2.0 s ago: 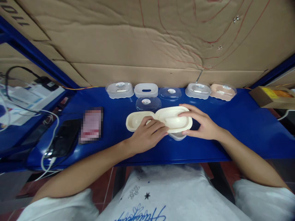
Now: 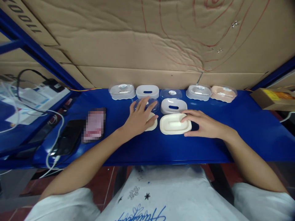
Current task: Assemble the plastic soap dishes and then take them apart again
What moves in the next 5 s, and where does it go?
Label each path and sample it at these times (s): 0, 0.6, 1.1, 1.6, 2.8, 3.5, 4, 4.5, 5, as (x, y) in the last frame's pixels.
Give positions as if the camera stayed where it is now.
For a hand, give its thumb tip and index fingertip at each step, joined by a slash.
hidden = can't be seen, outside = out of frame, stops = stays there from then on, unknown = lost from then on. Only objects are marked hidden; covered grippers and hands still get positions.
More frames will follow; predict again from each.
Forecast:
white slotted soap tray: (147, 92) (147, 92) (147, 92) (147, 92) (143, 103) (146, 104) (143, 104) stops
clear soap dish lid: (149, 105) (150, 105) (147, 105) (149, 105) hidden (144, 93) stops
clear soap dish lid: (199, 90) (199, 90) (199, 90) (199, 90) (199, 90) (199, 90) (199, 99) (179, 130) (185, 131)
white slotted soap tray: (199, 93) (199, 93) (199, 93) (199, 93) (199, 93) (199, 93) (199, 103) (178, 134) (175, 143)
left hand: (156, 115)/(157, 104) (148, 110)/(146, 100) (158, 119)/(162, 111) (147, 107)/(149, 100) unknown
right hand: (185, 137)/(180, 124) (186, 113)/(180, 107) (166, 96)/(167, 88) (165, 98)/(165, 89) (150, 108)/(148, 108) (158, 100)/(155, 99) (198, 109)/(200, 93) (190, 143)/(185, 111) (193, 154)/(176, 123)

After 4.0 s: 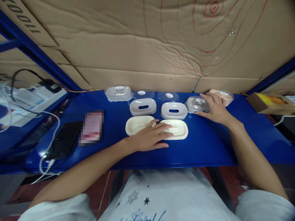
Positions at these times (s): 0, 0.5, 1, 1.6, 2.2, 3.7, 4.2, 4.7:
clear soap dish lid: (197, 103) (179, 134) (185, 134) (195, 101) (187, 96) stops
white slotted soap tray: (197, 106) (177, 137) (175, 146) (176, 150) (172, 133) (195, 109) stops
cream soap dish base: hidden hidden (173, 148) (173, 151) (173, 133) (174, 147) (201, 124) (200, 127)
left hand: (168, 146)/(173, 138) (171, 158)/(165, 111) (171, 172)/(173, 123) (171, 178)/(180, 131) (169, 152)/(165, 116) (170, 160)/(179, 150) (164, 143)/(166, 116) (161, 136)/(162, 113)
right hand: (196, 112)/(198, 96) (188, 146)/(184, 114) (193, 158)/(175, 126) (194, 109)/(199, 94) (182, 151)/(170, 131) (187, 163)/(173, 135) (206, 134)/(198, 120) (204, 103)/(202, 96)

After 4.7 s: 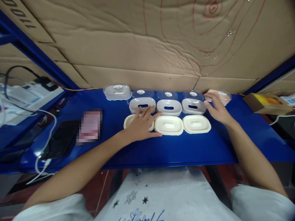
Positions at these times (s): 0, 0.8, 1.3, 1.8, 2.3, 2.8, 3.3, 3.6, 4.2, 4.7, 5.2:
white slotted soap tray: (142, 105) (142, 105) (132, 107) (142, 108) stops
clear soap dish lid: (220, 95) (219, 95) (214, 96) (211, 98) (201, 111) (220, 93) (207, 97) (210, 97) stops
pink slotted soap tray: (218, 98) (217, 97) (213, 99) (209, 100) (190, 112) (184, 146) (181, 144) (183, 141) (182, 139) (194, 142) (214, 129)
cream soap dish base: hidden hidden hidden hidden hidden (178, 148) (177, 146) (177, 143) (176, 143) (169, 152) (171, 147)
left hand: (161, 135)/(161, 112) (166, 144)/(172, 130) (154, 118)/(150, 105) (159, 127)/(159, 113) (172, 149)/(163, 109) (169, 169)/(179, 133) (168, 165)/(177, 136) (169, 166)/(173, 132) (169, 173)/(169, 125) (165, 170)/(163, 122) (166, 167)/(163, 121)
right hand: (203, 103)/(201, 96) (208, 99)/(211, 91) (210, 104)/(220, 94) (205, 103)/(216, 96) (195, 130)/(200, 103) (214, 107)/(214, 88) (209, 104)/(208, 96) (212, 99)/(215, 87) (185, 169)/(183, 139) (190, 159)/(183, 131) (197, 153)/(196, 121)

